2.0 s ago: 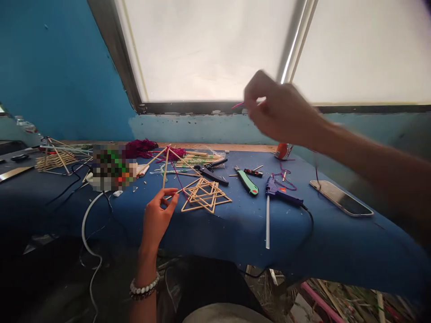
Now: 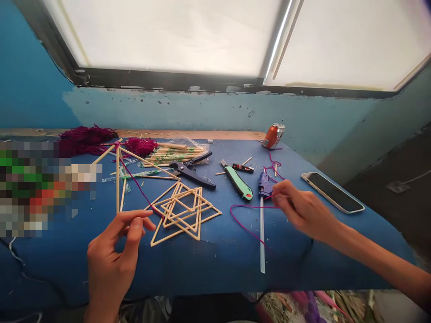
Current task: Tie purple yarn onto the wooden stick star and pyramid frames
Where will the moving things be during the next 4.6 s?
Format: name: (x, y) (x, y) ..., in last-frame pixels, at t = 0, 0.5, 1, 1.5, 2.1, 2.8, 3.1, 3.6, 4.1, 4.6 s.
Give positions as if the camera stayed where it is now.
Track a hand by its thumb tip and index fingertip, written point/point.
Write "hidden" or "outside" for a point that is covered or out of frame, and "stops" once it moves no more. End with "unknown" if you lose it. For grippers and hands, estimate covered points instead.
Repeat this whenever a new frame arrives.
purple yarn strand: (236, 215) (269, 225) (286, 205) (191, 178) (187, 189) (180, 184) (181, 184) (181, 185) (188, 186) (183, 180)
wooden stick pyramid frame: (123, 175) (123, 175) (123, 175) (123, 175) (123, 175) (125, 179) (126, 178) (126, 177) (125, 180) (121, 184)
left hand: (142, 218)/(149, 220) (143, 218)/(150, 219) (120, 213)/(131, 214) (132, 184)/(138, 173) (150, 173)/(130, 163) (126, 155)/(130, 161) (121, 153)/(126, 155) (125, 155)/(127, 160) (106, 195)/(126, 197) (104, 180)/(110, 176)
right hand: (274, 198)/(273, 200) (276, 189)/(274, 192) (260, 159)/(261, 160) (136, 144)/(140, 146) (126, 151)/(131, 156) (125, 152)/(129, 157) (122, 150)/(128, 157) (121, 154)/(127, 159) (140, 146)/(129, 151) (132, 141)/(128, 141)

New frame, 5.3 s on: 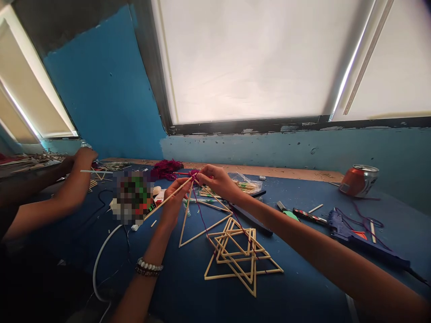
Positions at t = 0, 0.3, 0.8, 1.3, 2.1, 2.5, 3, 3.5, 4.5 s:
purple yarn strand: (234, 215) (233, 214) (226, 213) (230, 214) (230, 213) (228, 214) (228, 214) (231, 212) (269, 233)
left hand: (191, 182)/(191, 180) (191, 183)/(190, 178) (162, 180)/(169, 178) (186, 179)/(188, 177) (192, 179)/(195, 169) (193, 180)/(193, 176) (191, 181)/(194, 177) (195, 176)/(195, 176) (181, 223)/(183, 216)
right hand: (196, 175)/(198, 179) (195, 169)/(198, 174) (196, 174)/(198, 176) (197, 172)/(199, 175) (196, 174)/(198, 178) (197, 173)/(199, 176) (197, 181)/(198, 184) (198, 179)/(199, 181) (240, 181)/(242, 183)

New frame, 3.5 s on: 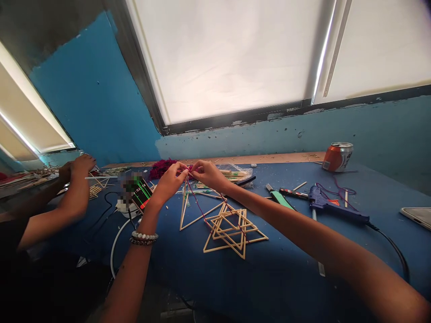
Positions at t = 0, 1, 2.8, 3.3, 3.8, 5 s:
purple yarn strand: (222, 197) (246, 206) (345, 193) (336, 174) (323, 148) hidden
left hand: (188, 170)/(188, 171) (179, 210)/(180, 205) (177, 270)/(185, 278) (262, 233)/(252, 190) (229, 214)/(238, 232) unknown
right hand: (190, 173)/(192, 174) (221, 168)/(223, 170) unknown

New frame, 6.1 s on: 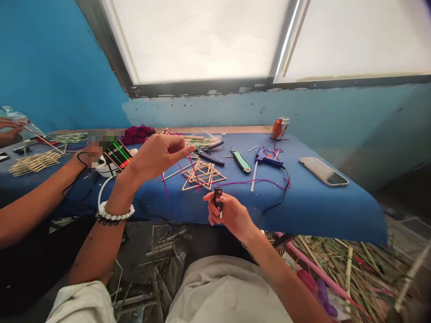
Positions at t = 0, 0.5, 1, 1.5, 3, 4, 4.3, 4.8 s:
purple yarn strand: (226, 185) (237, 184) (241, 184) (233, 185) stops
black lighter: (218, 199) (204, 210) (217, 183) (197, 205) (181, 193) (179, 191) (180, 189) (180, 188)
left hand: (193, 148)/(176, 157) (187, 150)/(182, 153) (190, 166)/(186, 167) (182, 154)/(187, 154) (170, 135)/(182, 119) (166, 130)/(178, 117) (165, 128)/(178, 118) (163, 129)/(175, 117)
right hand: (220, 198)/(206, 201) (200, 216)/(198, 213) (203, 174)/(200, 174) (200, 194)/(192, 214) (180, 185)/(182, 198) (178, 183)/(180, 195) stops

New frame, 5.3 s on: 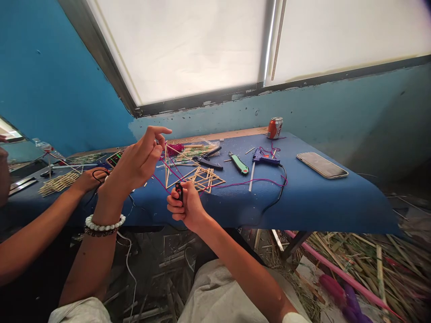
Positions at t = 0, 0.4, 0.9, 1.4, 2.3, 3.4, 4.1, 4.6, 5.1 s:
purple yarn strand: (226, 187) (231, 185) (236, 183) (236, 184) (236, 183) (241, 182) (232, 177) (243, 186) (267, 174)
black lighter: (179, 193) (190, 194) (200, 190) (201, 189) (200, 190) (223, 189) (263, 176) (279, 182) (268, 188)
left hand: (160, 146)/(170, 135) (181, 145)/(191, 136) (191, 146)/(200, 137) (191, 146)/(201, 136) (190, 145)/(199, 136) (190, 149)/(200, 138) (204, 174)/(201, 178) (235, 174)/(234, 171) (263, 184)/(264, 185)
right hand: (179, 185)/(179, 196) (189, 187)/(192, 199) (199, 184)/(201, 195) (200, 182)/(201, 194) (199, 184)/(201, 195) (207, 184)/(210, 190) (245, 173)/(245, 176) (275, 181)/(274, 183) (264, 189)/(264, 187)

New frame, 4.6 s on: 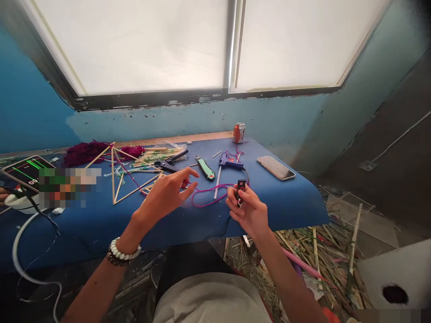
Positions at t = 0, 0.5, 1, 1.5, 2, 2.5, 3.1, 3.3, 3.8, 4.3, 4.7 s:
purple yarn strand: (205, 197) (229, 183) (233, 183) (233, 185) (233, 186) (207, 196) (207, 195) (207, 196) (214, 193) (219, 191) (221, 191)
black lighter: (240, 191) (230, 198) (229, 201) (226, 200) (222, 200) (195, 215) (192, 211) (190, 211) (200, 209) stops
left hand: (197, 184)/(197, 180) (225, 195)/(226, 196) (221, 200)/(227, 198) (219, 196)/(222, 200) (215, 194)/(218, 198) (179, 174)/(185, 168) (169, 174)/(173, 164) (169, 174)/(171, 164) (184, 190)/(183, 190) (199, 202)/(195, 204) (198, 199)/(194, 202)
right hand: (237, 190)/(237, 192) (226, 201)/(227, 197) (232, 197)/(226, 200) (226, 194)/(221, 200) (223, 193)/(217, 204) (195, 205)/(195, 226) (191, 201)/(192, 218) (189, 202)/(191, 218) (202, 196)/(196, 216) (204, 197)/(200, 216) (203, 194)/(198, 213)

